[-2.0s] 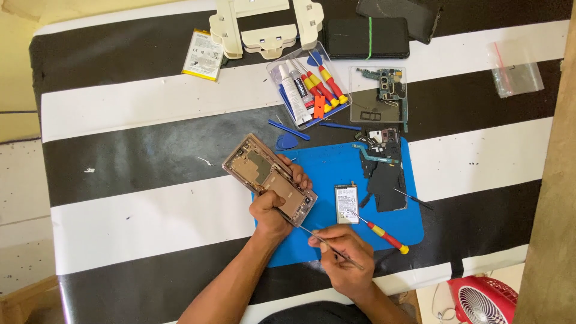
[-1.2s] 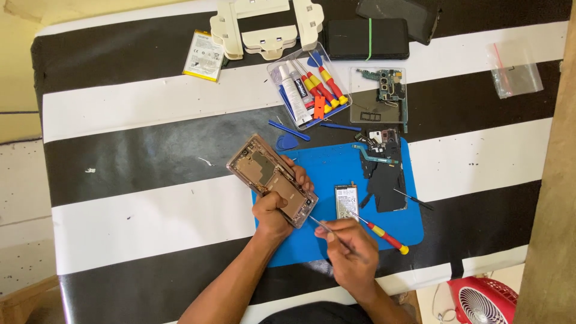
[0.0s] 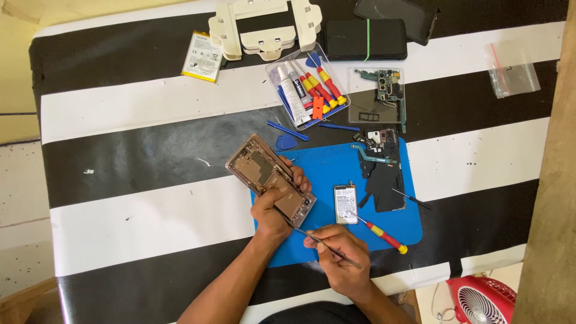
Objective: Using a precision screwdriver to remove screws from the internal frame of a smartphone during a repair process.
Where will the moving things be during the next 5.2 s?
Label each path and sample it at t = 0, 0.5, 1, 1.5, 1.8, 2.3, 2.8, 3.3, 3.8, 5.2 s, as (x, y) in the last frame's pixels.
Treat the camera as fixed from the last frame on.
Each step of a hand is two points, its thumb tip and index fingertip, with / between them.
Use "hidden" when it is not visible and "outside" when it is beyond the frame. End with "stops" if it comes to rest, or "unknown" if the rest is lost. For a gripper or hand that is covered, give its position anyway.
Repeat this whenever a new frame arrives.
bronze smartphone frame: (270, 181) (272, 181) (273, 180) (273, 180) (273, 180) (275, 179) (281, 178) stops
metal tweezers: (328, 248) (327, 248) (325, 251) (322, 253) (322, 251) (321, 248) (323, 241) (319, 235) (326, 256) (310, 213)
left hand: (285, 190)/(291, 166) (287, 189)/(291, 166) (282, 182)/(293, 166) (277, 181)/(292, 166) (276, 182)/(293, 167) (251, 188)/(297, 166) (255, 179)/(301, 165) (256, 182)/(299, 168) (251, 176)/(299, 166) (256, 180)/(293, 162)
right hand: (318, 244)/(313, 241) (317, 245)/(313, 244) (312, 247)/(309, 246) (306, 244)/(307, 247) (306, 242)/(304, 245) (305, 239)/(301, 241) (305, 231)/(302, 236) (300, 227)/(298, 234) (306, 246)/(313, 255) (286, 195)/(290, 222)

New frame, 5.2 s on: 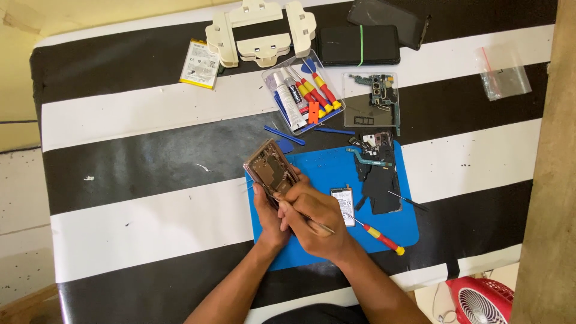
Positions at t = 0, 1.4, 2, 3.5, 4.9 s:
metal tweezers: (304, 216) (315, 236) (325, 256) (311, 229) (325, 256)
left hand: (252, 185)/(289, 167) (255, 186)/(300, 176) (250, 182)/(296, 172) stops
right hand: (280, 199)/(285, 226) (292, 224)/(298, 234) (307, 250)/(319, 258) (288, 218)/(295, 233) (299, 241)/(314, 258)

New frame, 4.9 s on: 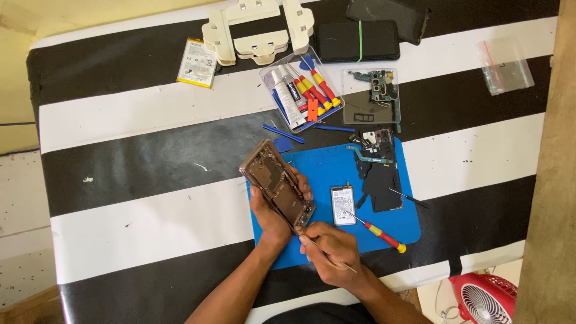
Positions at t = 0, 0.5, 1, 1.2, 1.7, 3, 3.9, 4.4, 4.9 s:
bronze smartphone frame: (277, 186) (279, 185) (279, 185) (283, 186) (287, 186) (295, 188) stops
metal tweezers: (326, 255) (326, 234) (319, 211) (329, 215) (313, 202) (318, 205) (317, 238) (315, 245) (316, 240)
left hand: (253, 187)/(295, 172) (250, 180)/(299, 173) (250, 167)/(301, 173) (254, 167)/(306, 175) (255, 165)/(307, 162) (271, 168)/(320, 173) (267, 163)/(313, 171) (268, 166)/(311, 171) (270, 167)/(314, 172)
right hand: (299, 240)/(315, 257) (307, 238)/(310, 233) (311, 239)/(312, 193) (310, 234)/(313, 216) (293, 203)/(287, 202) (299, 197)/(299, 198) (298, 233)/(300, 233) stops

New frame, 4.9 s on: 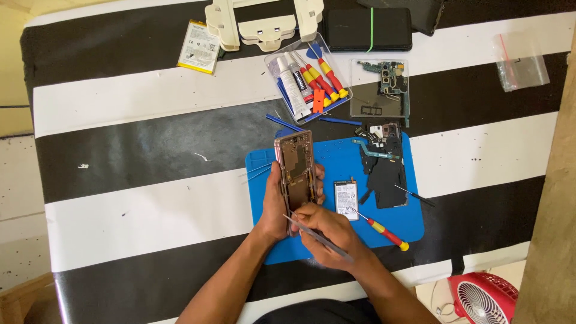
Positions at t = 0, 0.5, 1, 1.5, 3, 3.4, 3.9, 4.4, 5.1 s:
bronze smartphone frame: (298, 182) (300, 183) (299, 184) (299, 182) (288, 180) (296, 183) (293, 180) (291, 178) (280, 173)
metal tweezers: (319, 238) (307, 239) (324, 255) (328, 250) (342, 251) (350, 238) (338, 247) (356, 245) (339, 256)
left hand: (273, 160)/(319, 167) (269, 158)/(320, 168) (276, 162)/(319, 163) (276, 163)/(318, 163) (258, 171)/(313, 162) (272, 180)/(311, 161) (268, 168)/(312, 160) (264, 166)/(312, 160) (246, 158)/(294, 140)
right hand: (298, 230)/(299, 230) (299, 216)/(306, 231) (303, 242)/(308, 244) (305, 241)/(308, 242) (317, 253)/(318, 244) (332, 236)/(328, 228) (316, 251)/(314, 239) (329, 241)/(329, 236) (329, 260)/(318, 243)

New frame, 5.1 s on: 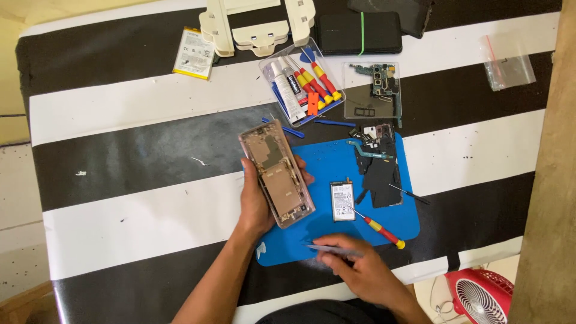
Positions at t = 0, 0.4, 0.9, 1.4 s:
metal tweezers: (335, 250) (310, 233) stops
left hand: (244, 160)/(289, 142) (251, 175)/(275, 141) (253, 179)/(282, 154) (228, 171)/(290, 149)
right hand: (327, 259)/(316, 243) (364, 243)/(328, 217) (299, 204)/(304, 206) (335, 196)/(332, 206)

